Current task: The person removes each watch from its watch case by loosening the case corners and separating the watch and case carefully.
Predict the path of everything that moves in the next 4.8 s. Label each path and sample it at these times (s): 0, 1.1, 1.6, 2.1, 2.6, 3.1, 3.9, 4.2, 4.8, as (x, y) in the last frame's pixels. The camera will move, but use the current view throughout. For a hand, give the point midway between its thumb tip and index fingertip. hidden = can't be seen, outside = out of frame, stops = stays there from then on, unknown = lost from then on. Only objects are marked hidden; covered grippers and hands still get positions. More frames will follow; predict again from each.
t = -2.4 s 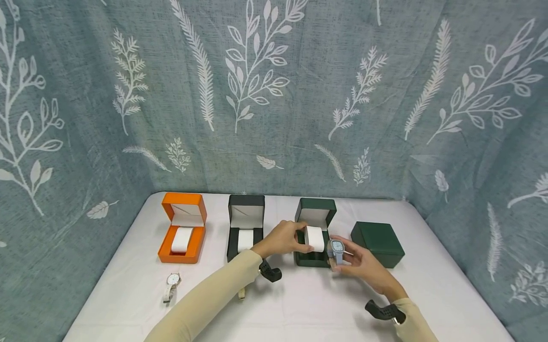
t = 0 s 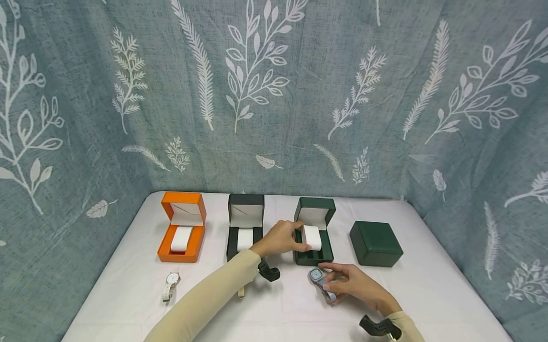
right hand: (326, 270) (326, 273) (332, 265) (336, 251) (334, 244) (330, 242) stops

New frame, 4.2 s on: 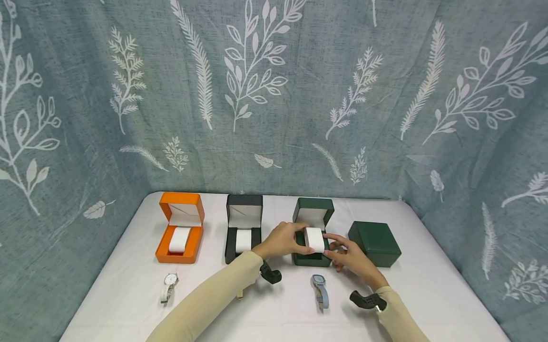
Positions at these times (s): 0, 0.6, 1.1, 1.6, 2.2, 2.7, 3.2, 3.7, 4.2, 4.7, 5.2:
left hand: (317, 236) (316, 239) (316, 241) (316, 240) (316, 240) (317, 239) (325, 238) (339, 244) (353, 248) (361, 246) (361, 243)
right hand: (329, 240) (328, 241) (327, 240) (327, 240) (327, 240) (328, 242) (340, 243) (361, 241) (388, 238) (396, 243) (395, 242)

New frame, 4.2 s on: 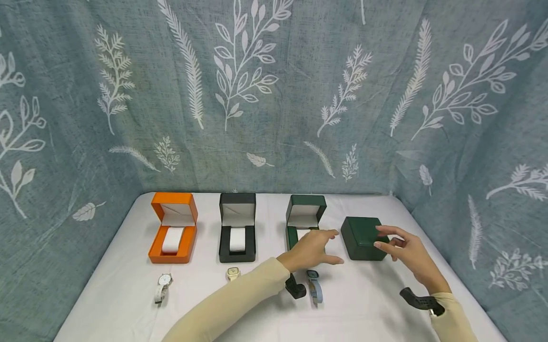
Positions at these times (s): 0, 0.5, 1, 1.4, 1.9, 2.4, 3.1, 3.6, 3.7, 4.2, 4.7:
left hand: (345, 244) (353, 241) (354, 238) (358, 240) (360, 236) stops

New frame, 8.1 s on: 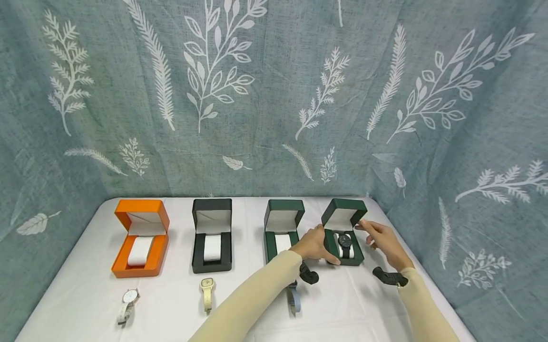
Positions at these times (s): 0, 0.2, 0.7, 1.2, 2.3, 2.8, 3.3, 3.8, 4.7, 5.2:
left hand: (335, 239) (335, 239) (335, 240) (336, 240) (345, 243) stops
right hand: (362, 221) (362, 227) (361, 242) stops

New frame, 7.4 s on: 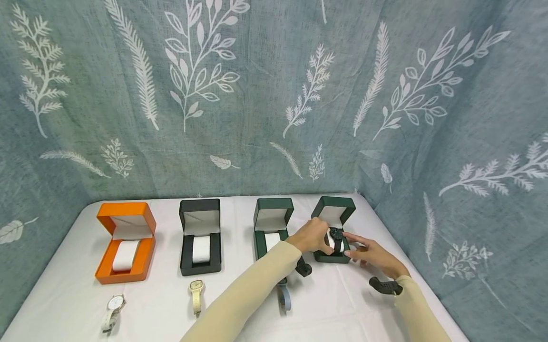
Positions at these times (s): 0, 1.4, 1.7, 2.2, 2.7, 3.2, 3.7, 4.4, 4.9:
left hand: (334, 243) (337, 238) (336, 236) (338, 235) (335, 231) (339, 233) (339, 231) stops
right hand: (348, 240) (339, 235) (340, 234) (339, 232) (341, 235) (342, 234) (339, 233) stops

